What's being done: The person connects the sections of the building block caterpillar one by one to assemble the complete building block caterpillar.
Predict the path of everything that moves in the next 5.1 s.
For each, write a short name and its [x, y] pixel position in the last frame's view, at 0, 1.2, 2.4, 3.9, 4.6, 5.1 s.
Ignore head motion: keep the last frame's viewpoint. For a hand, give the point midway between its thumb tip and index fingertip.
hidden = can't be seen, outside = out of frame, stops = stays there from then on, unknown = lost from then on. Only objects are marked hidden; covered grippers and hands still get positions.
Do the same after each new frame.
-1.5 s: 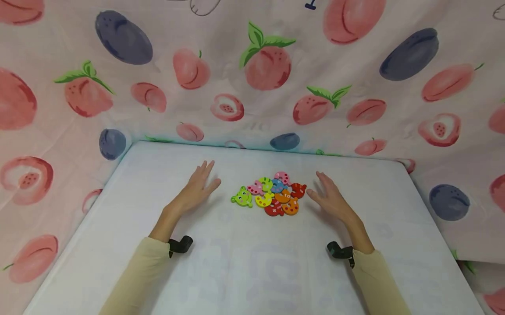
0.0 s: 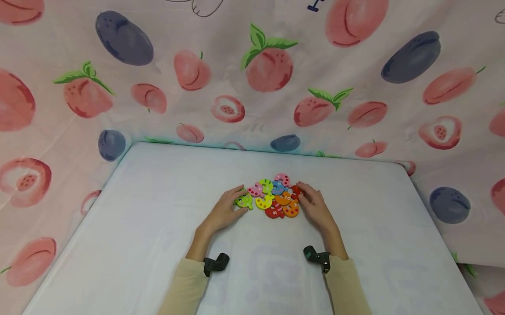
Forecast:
left hand: [249, 199] [241, 201] [241, 198] [239, 193] stops

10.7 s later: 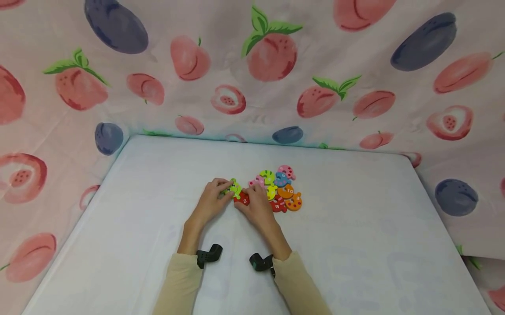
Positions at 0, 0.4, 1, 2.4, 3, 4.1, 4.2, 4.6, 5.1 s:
green caterpillar head block: [234, 189] [234, 189] [235, 188] [228, 183] [223, 181] stops
red spotted caterpillar block: [241, 199] [242, 198] [244, 199] [236, 194] [232, 192] stops
orange spotted caterpillar block: [294, 202] [294, 202] hidden [293, 204] [294, 203] [298, 199] [298, 199] [302, 194] [256, 197]
right hand: [239, 196] [240, 197] [285, 179] [293, 194] [292, 202] [295, 198] [295, 198] [297, 192] [253, 194]

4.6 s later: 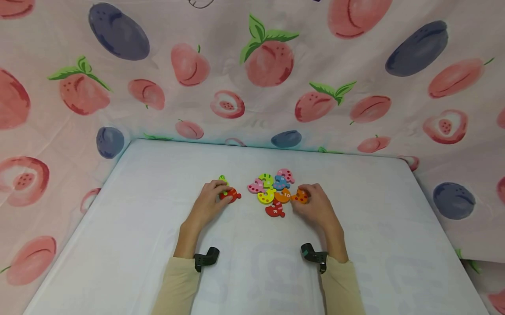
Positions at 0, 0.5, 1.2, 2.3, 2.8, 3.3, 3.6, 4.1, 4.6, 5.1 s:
orange spotted caterpillar block: [301, 197] [255, 200] [238, 197] stops
right hand: [296, 195] [252, 197] [237, 196] [237, 197] [237, 197] [241, 193] [264, 185] [278, 183] [256, 190] [255, 194]

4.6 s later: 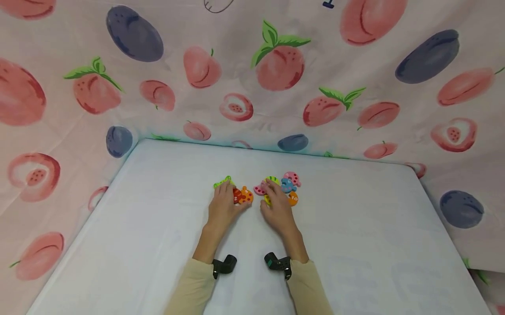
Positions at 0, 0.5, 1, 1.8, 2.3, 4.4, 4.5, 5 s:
orange spotted caterpillar block: [245, 196] [244, 198] [242, 203] [239, 204] [239, 203] [239, 207] stops
pink spotted caterpillar block: [260, 190] [260, 192] [260, 196] [260, 198] [258, 197] [250, 200] stops
left hand: [244, 196] [246, 200] [247, 207] [242, 208] [243, 199] [241, 198] [241, 199] [246, 202]

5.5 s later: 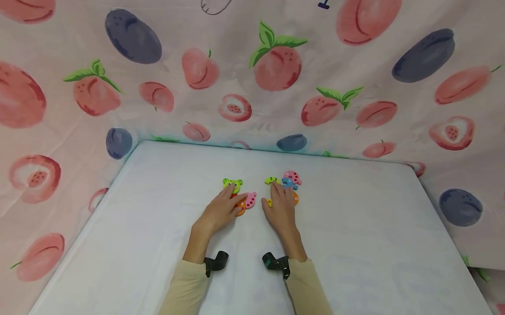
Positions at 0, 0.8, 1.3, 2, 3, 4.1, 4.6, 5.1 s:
green striped caterpillar block: [272, 182] [266, 189] [265, 189] [262, 189] [254, 190] stops

